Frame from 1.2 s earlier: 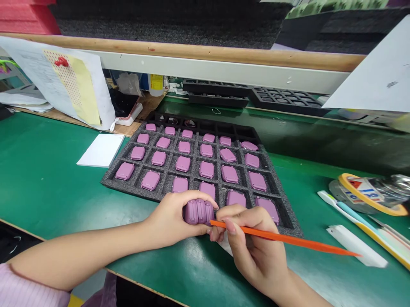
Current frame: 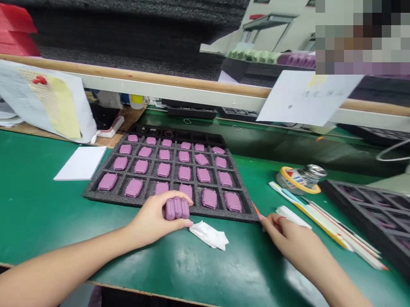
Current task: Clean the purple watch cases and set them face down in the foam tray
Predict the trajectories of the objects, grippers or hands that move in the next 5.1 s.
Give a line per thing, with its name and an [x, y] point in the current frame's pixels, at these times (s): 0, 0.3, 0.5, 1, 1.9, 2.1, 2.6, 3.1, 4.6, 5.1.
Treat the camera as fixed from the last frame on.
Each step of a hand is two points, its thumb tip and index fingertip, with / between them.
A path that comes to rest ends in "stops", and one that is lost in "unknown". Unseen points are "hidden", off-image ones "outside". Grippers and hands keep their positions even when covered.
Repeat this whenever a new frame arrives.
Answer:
orange plastic pry stick: [258, 212] [256, 236] stops
folded white wipe: [293, 217] [289, 216] [273, 201] [192, 222] [198, 217] [191, 220] [197, 219] [202, 214] [271, 208] [271, 208]
white and yellow toothbrush: [309, 215] [309, 215] [309, 215] [309, 215] [309, 215] [309, 215] [309, 215] [309, 215] [307, 210] [248, 215]
right hand: [260, 213]/[276, 233] [284, 206]/[292, 213] [264, 198]/[269, 201] [188, 215]/[192, 219] [197, 206]/[203, 215] [188, 214]/[195, 219] [197, 208]/[204, 214] [195, 204]/[202, 212] [302, 202]/[304, 206] [244, 208]/[240, 208]

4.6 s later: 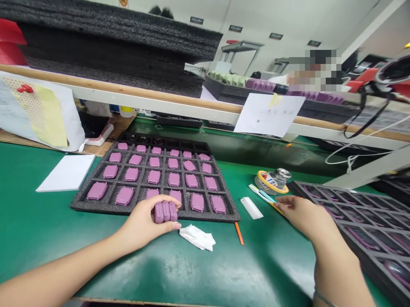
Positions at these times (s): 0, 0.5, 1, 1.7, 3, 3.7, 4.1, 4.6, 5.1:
white and yellow toothbrush: [279, 208] [231, 215] [220, 215] [261, 219] stops
purple watch case: [173, 211] [175, 216] [175, 220] [177, 227] [183, 232] [188, 239] [175, 233] [176, 224] [172, 223]
purple watch case: [166, 211] [168, 215] [169, 219] [169, 227] [175, 230] [180, 240] [167, 230] [165, 228] [161, 228]
purple watch case: [158, 212] [161, 216] [161, 219] [160, 229] [165, 229] [170, 244] [160, 225] [157, 228] [155, 231]
left hand: [181, 225]/[179, 207] [182, 232]/[181, 210] [181, 239]/[182, 215] [189, 250]/[187, 221] [197, 267]/[191, 232] [191, 248]/[197, 230] [185, 222]/[189, 216] [173, 202]/[185, 226] [170, 200]/[181, 223]
right hand: [275, 201]/[276, 205] [228, 210]/[225, 210] [208, 222]/[207, 224] [210, 194]/[204, 187] [164, 253]/[177, 192] [176, 247]/[174, 190] [165, 240]/[171, 194] [170, 240]/[179, 234] [173, 231]/[178, 233]

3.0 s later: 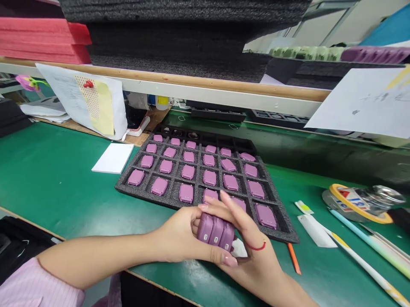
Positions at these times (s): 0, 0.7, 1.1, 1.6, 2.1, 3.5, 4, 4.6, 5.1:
purple watch case: [227, 237] [231, 246] [214, 234] [215, 225] [211, 222] [212, 229] [210, 230] [216, 230] [252, 187]
purple watch case: [217, 232] [224, 246] [207, 229] [206, 228] [201, 226] stops
purple watch case: [205, 228] [209, 245] [197, 222] [194, 224] [192, 227] [191, 227] [191, 218] [190, 228] [188, 231]
left hand: [247, 284]/[234, 239] [235, 257]/[245, 240] [233, 227]/[229, 219] [217, 202]/[225, 230] [212, 198]/[221, 225] [209, 200]/[222, 228] [218, 208]/[221, 233] [214, 201]/[223, 225] [210, 200]/[212, 224]
right hand: [201, 253]/[225, 192] [221, 252]/[213, 188] [201, 238]/[215, 192] [209, 241]/[220, 237] [213, 232]/[219, 236] [261, 269]/[229, 249] [203, 247]/[210, 212] [213, 238]/[215, 205] [244, 191]/[251, 179]

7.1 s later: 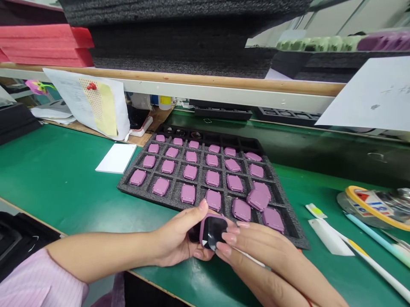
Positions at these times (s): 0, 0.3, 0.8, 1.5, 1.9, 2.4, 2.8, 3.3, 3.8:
purple watch case: [213, 233] [211, 232] [213, 236] [262, 194] stops
purple watch case: [195, 232] [195, 232] [194, 235] [209, 240] [212, 226] [216, 234] [216, 232] [214, 230] [214, 235]
left hand: [215, 200]/[228, 230] [213, 200]/[219, 230] [216, 202]/[220, 226] [217, 201]/[230, 248] [216, 198]/[224, 227] [220, 201]/[236, 233] [218, 200]/[233, 228] [216, 201]/[224, 230] [212, 196]/[225, 226]
right hand: [254, 278]/[224, 253] [210, 255]/[209, 233] [209, 245]/[213, 217] [254, 197]/[265, 178] [211, 237]/[220, 243] [299, 201]/[298, 213] [260, 239]/[261, 232] [226, 250]/[216, 243] [211, 245]/[219, 216]

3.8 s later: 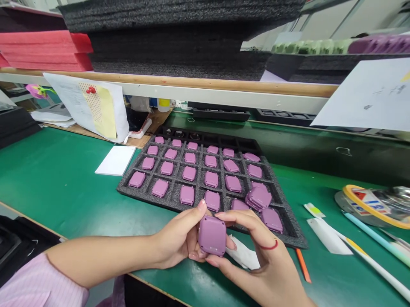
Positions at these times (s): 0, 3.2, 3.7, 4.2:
stack of purple watch cases: hidden [178, 133] [165, 131] [184, 159]
right hand: [211, 246]/[217, 217] [174, 134]/[175, 130] [159, 130]/[160, 126] [172, 169]/[169, 145]

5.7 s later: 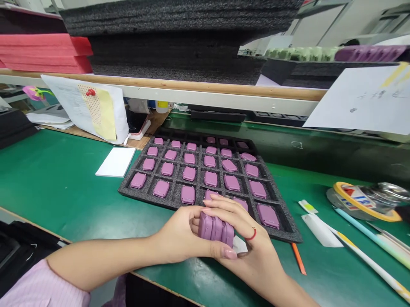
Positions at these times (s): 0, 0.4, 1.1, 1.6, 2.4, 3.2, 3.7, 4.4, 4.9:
orange plastic pry stick: [299, 258] [299, 258] [299, 258] [299, 258] [301, 245] outside [288, 243] [287, 254] [288, 255]
stack of purple watch cases: [216, 230] [216, 234] [221, 232] [216, 230] [211, 223] [207, 211] [208, 214] stops
left hand: [242, 260]/[231, 235] [236, 260]/[232, 221] [232, 283]/[223, 188] [239, 279]/[219, 194] [233, 255]/[224, 206] [226, 234]/[217, 201] [226, 235]/[219, 208] stops
right hand: [204, 241]/[205, 210] [253, 212]/[220, 189] [205, 245]/[231, 182] [202, 239]/[210, 196] [293, 241]/[299, 249] [387, 149]/outside [236, 228]/[234, 235] [235, 227]/[228, 231] [229, 226]/[226, 232]

